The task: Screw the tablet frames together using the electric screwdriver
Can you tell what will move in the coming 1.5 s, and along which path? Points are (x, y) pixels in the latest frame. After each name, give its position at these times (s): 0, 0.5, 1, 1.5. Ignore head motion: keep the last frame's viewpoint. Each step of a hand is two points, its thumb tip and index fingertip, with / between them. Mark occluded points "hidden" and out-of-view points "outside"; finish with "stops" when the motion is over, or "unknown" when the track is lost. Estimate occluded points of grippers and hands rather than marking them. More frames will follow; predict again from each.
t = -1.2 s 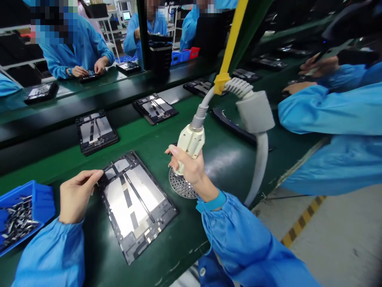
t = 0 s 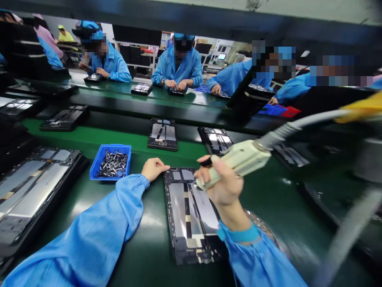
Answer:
cream electric screwdriver: (236, 162) (186, 144) (178, 145) (241, 154)
right hand: (211, 155)/(201, 162) (173, 140)/(169, 146) (165, 141)/(165, 150) (223, 144)/(203, 147)

